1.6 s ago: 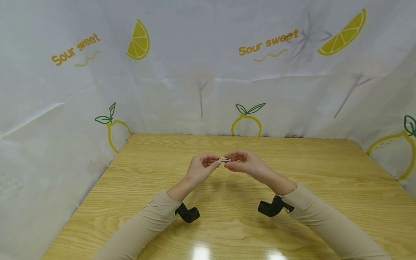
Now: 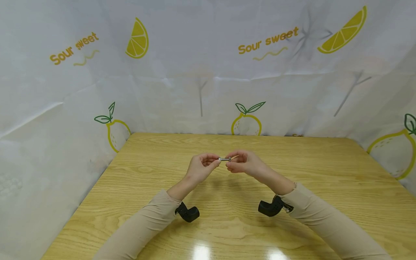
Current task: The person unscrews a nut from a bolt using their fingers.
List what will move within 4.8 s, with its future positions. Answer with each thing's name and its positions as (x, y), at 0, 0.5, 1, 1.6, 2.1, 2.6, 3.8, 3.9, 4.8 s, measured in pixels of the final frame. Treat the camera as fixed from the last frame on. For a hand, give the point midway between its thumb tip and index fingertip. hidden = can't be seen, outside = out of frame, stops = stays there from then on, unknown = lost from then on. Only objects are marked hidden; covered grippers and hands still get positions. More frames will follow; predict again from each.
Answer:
silver metal bolt: (224, 160) (223, 159) (223, 159) (223, 160) (223, 160) (223, 160) (218, 163) (218, 163) (212, 166)
small silver nut: (230, 160) (229, 159) (228, 160) (230, 160) (229, 160) (230, 160) (239, 163) (241, 163) (248, 168)
left hand: (225, 161) (225, 161) (225, 161) (225, 161) (225, 161) (225, 162) (220, 163) (219, 164) (214, 167)
right hand: (232, 162) (232, 160) (232, 160) (231, 162) (232, 160) (233, 161) (242, 165) (244, 165) (251, 170)

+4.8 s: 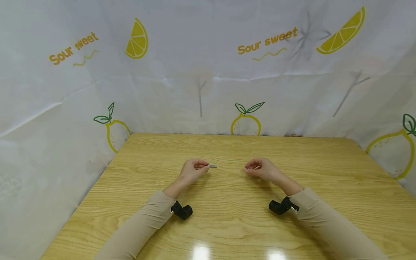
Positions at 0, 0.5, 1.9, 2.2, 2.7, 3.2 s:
silver metal bolt: (212, 166) (212, 167) (212, 173) (211, 175) stops
left hand: (214, 167) (214, 168) (213, 173) (213, 175) stops

